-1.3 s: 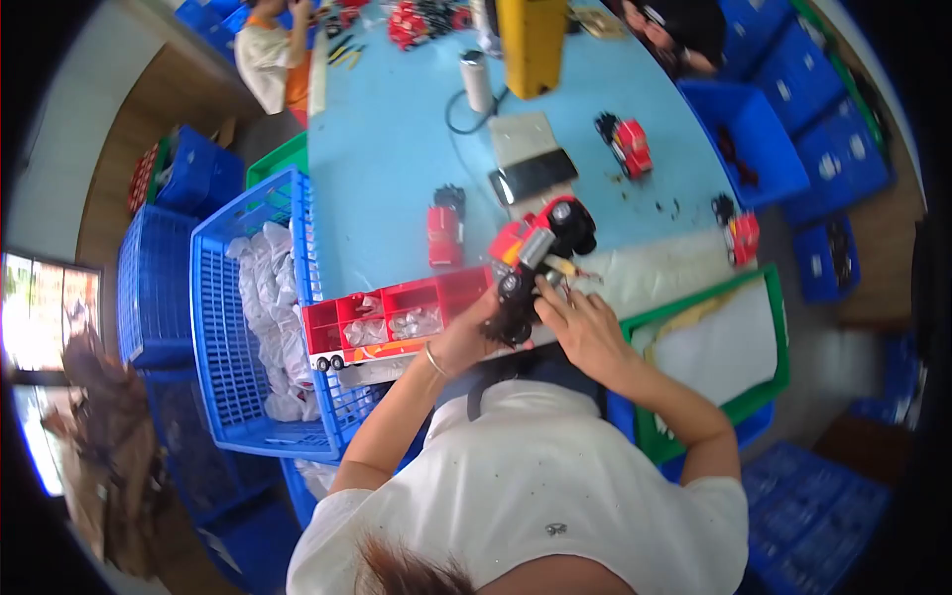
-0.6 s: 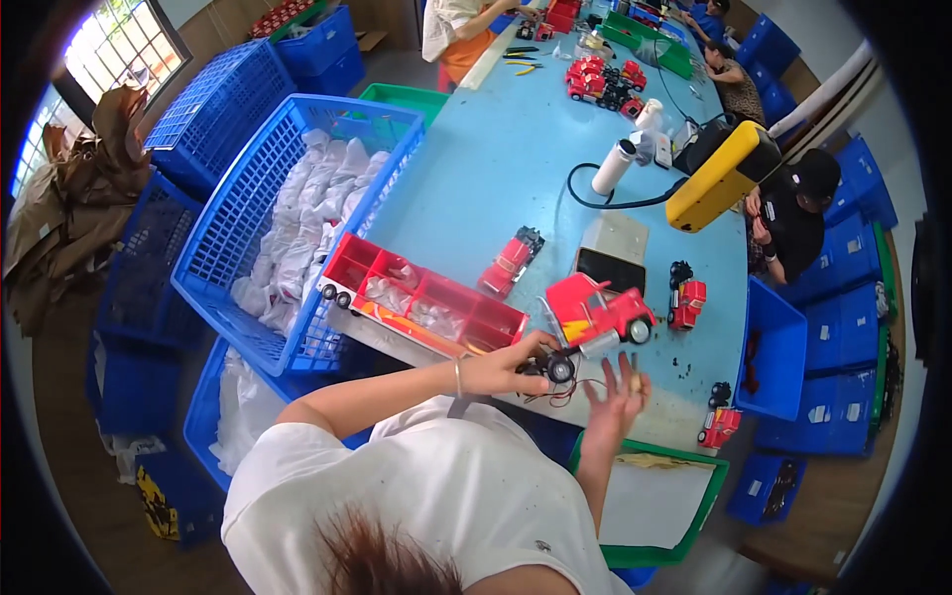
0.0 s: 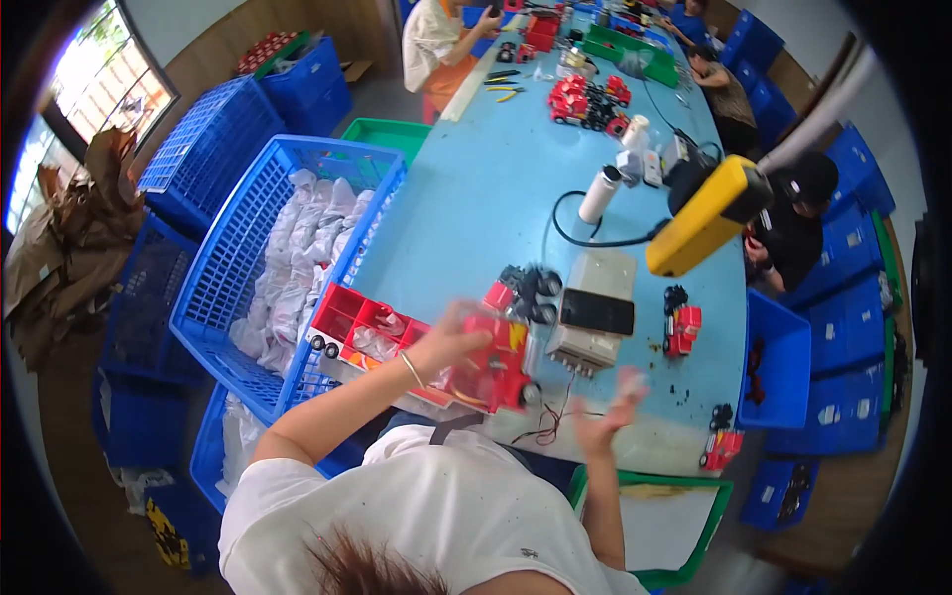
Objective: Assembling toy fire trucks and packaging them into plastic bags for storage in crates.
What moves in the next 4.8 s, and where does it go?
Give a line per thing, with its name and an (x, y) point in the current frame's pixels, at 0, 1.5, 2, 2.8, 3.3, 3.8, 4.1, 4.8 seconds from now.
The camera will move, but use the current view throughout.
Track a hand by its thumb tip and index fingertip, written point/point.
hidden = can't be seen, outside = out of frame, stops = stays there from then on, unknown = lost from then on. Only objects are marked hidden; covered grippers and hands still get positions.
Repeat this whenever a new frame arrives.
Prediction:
red toy truck cab: (503, 345) (511, 314) stops
red toy truck cab: (681, 324) (623, 434) (546, 354) (540, 371) (550, 402) (547, 437) (531, 431) (536, 429)
red and black test lead with plug: (553, 424) hidden (583, 419) (556, 432) (591, 450) (571, 420) stops
left hand: (487, 334)/(481, 308) (564, 431)/(607, 392) (537, 369)/(540, 351) (515, 365)/(532, 383) (539, 398)/(545, 388) (521, 366)/(530, 334) (509, 378)/(518, 346) (506, 376)/(512, 347)
right hand: (576, 397)/(624, 379) (605, 463)/(644, 471) (596, 440)/(596, 425) (546, 443)/(579, 429) (525, 443)/(527, 437) (516, 447)/(520, 437) (500, 435)/(502, 432) (509, 437)/(512, 433)

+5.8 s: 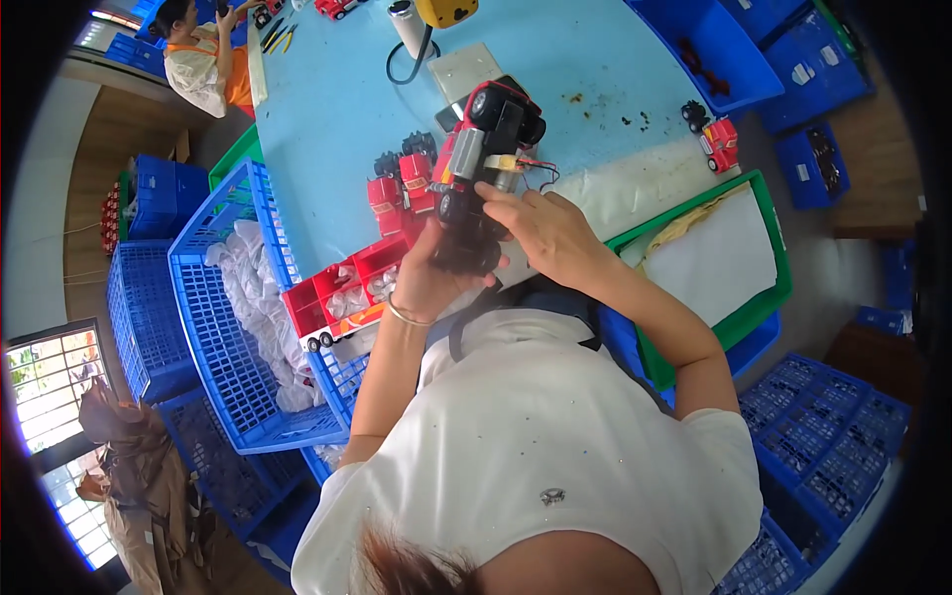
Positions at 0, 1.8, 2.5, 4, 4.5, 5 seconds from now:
red toy truck cab: (479, 164) (316, 203) (363, 225) (358, 209) stops
red toy truck cab: (717, 140) (717, 140) (709, 133) (466, 174) (472, 188) (522, 214)
red and black test lead with plug: (521, 165) (600, 189) (601, 192) (505, 167) (521, 229) (519, 214)
left hand: (426, 212)/(489, 206) (321, 203)/(305, 200) (363, 219)/(334, 216) (427, 178)/(475, 181) (415, 203)/(450, 184) (481, 197)/(514, 200)
right hand: (525, 226)/(498, 202) (698, 112)/(703, 112) (708, 145)/(723, 138) (479, 177)/(480, 158) (517, 261)/(515, 227) (510, 261)/(499, 251)

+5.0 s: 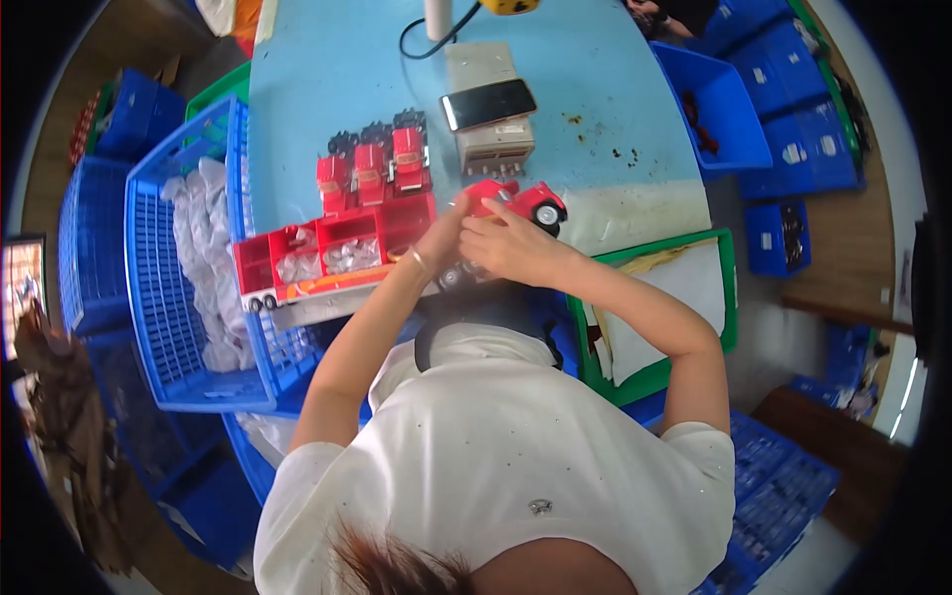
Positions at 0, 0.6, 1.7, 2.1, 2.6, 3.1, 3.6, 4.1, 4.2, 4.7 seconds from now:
red toy truck cab: (503, 217) (510, 248) (519, 240) (485, 199) (472, 176) (438, 161) (459, 219) (458, 178) (458, 196) (444, 218)
red and black test lead with plug: (502, 217) (499, 203) (499, 203) (512, 209) (522, 205) (491, 210) (484, 274) stops
left hand: (464, 192)/(495, 202) (445, 211)/(432, 172) (446, 221)/(433, 178) (452, 227)/(481, 229) (442, 244)/(461, 217) (432, 249)/(416, 207) (421, 278)/(400, 206) (453, 215)/(388, 92) (445, 213)/(404, 99) (438, 212)/(430, 122)
right hand: (482, 261)/(473, 249) (487, 274)/(483, 262) (497, 260)/(493, 256) (509, 256)/(500, 239) (500, 253)/(499, 225) (500, 205)/(490, 214) (520, 183)/(486, 184) (527, 195)/(501, 169) (512, 208)/(491, 184) (487, 226)/(480, 211)

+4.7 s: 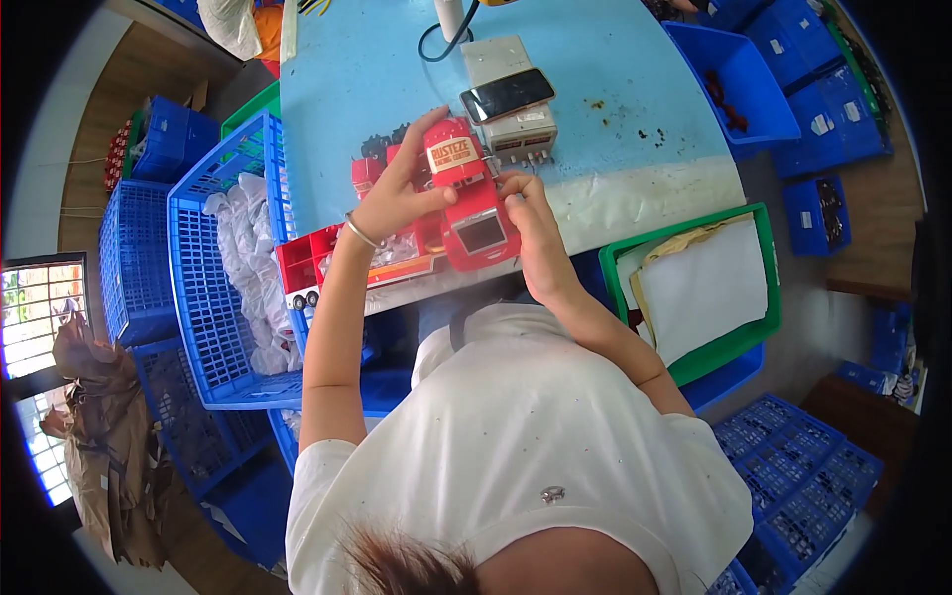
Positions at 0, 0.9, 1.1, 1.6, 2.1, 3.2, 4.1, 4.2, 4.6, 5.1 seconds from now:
red toy truck cab: (466, 196) (433, 202) (390, 232) (350, 416) (401, 481) (425, 497) (352, 418) (354, 408) (354, 377) (229, 279)
white plastic bag: hidden hidden hidden hidden hidden (374, 522) (298, 430) (302, 427) (303, 381) (205, 263)
left hand: (461, 192)/(447, 112) (439, 245)/(379, 169) (358, 250)/(341, 218) (335, 415)/(352, 384) (383, 495)/(377, 471) (447, 541)/(441, 533) (305, 421)/(296, 392) (309, 411)/(301, 382) (293, 378)/(302, 356) (225, 304)/(226, 304)
right hand: (510, 204)/(502, 191) (474, 259)/(485, 230) (426, 301)/(425, 279) (278, 419)/(272, 416) (349, 468)/(334, 469) (363, 494)/(331, 486) (332, 421)/(277, 375) (331, 409)/(275, 361) (329, 389)/(321, 362) (217, 284)/(227, 271)

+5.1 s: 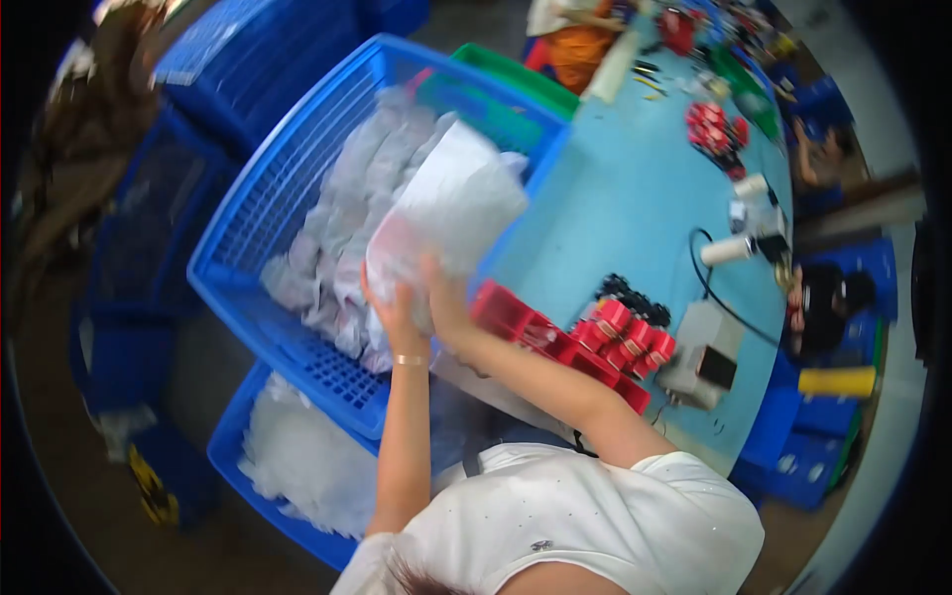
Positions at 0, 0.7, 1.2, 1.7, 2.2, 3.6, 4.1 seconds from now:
red toy truck cab: (605, 317) hidden hidden hidden hidden (655, 374) (699, 435)
red toy truck cab: (416, 250) (301, 275) (321, 278) (337, 273) (324, 270) hidden hidden
white plastic bag: (439, 223) (298, 260) (317, 262) (332, 263) (327, 264) hidden hidden
left hand: (401, 285)/(379, 264) (302, 294)/(293, 302) (317, 294)/(306, 298) (331, 278)/(321, 290) (316, 279)/(297, 291) (629, 413)/(681, 343) (726, 457)/(755, 394)
right hand: (423, 259)/(427, 242) (345, 233)/(332, 232) (336, 225)/(326, 227) (339, 227)/(328, 229) (463, 202)/(474, 161) (664, 412)/(711, 384) (724, 479)/(738, 448)

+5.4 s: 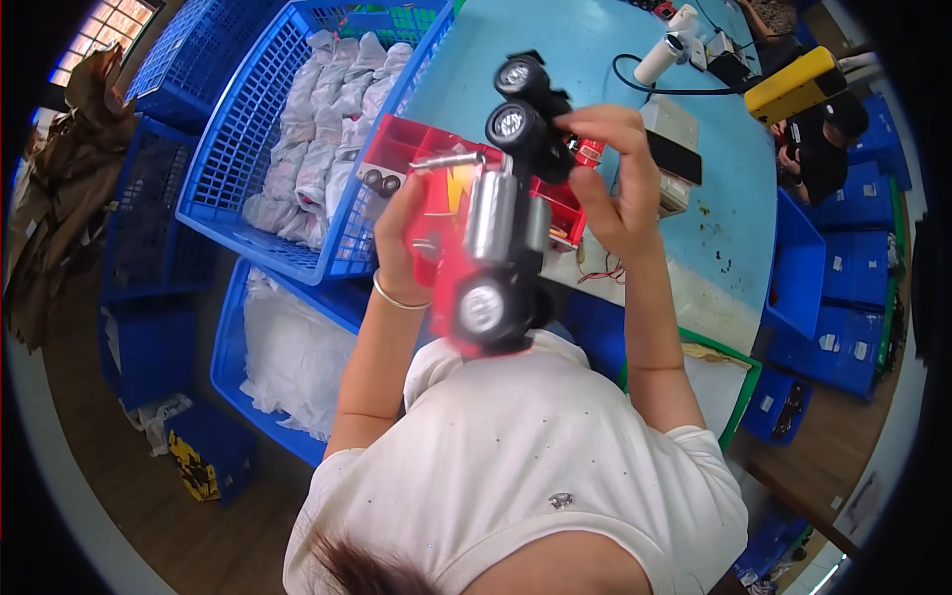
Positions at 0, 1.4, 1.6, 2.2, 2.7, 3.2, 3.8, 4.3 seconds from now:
red toy truck cab: (483, 223) (365, 360) (365, 361) (368, 360) (356, 366) (331, 377) (389, 292) (339, 225)
white plastic bag: hidden (299, 347) (293, 354) (294, 366) (336, 414) (315, 382) (385, 283) (337, 220)
left hand: (425, 183)/(456, 161) (370, 369)/(361, 367) (371, 370)/(361, 369) (373, 370)/(367, 366) (330, 432)/(328, 423) (235, 430)/(232, 412) (344, 270)/(357, 236) (316, 235)/(321, 209)
right hand: (579, 175)/(580, 133) (289, 324)/(270, 312) (301, 340)/(279, 335) (288, 353)/(282, 354) (340, 428)/(314, 416) (311, 368)/(321, 320) (394, 296)/(386, 220) (339, 214)/(344, 206)

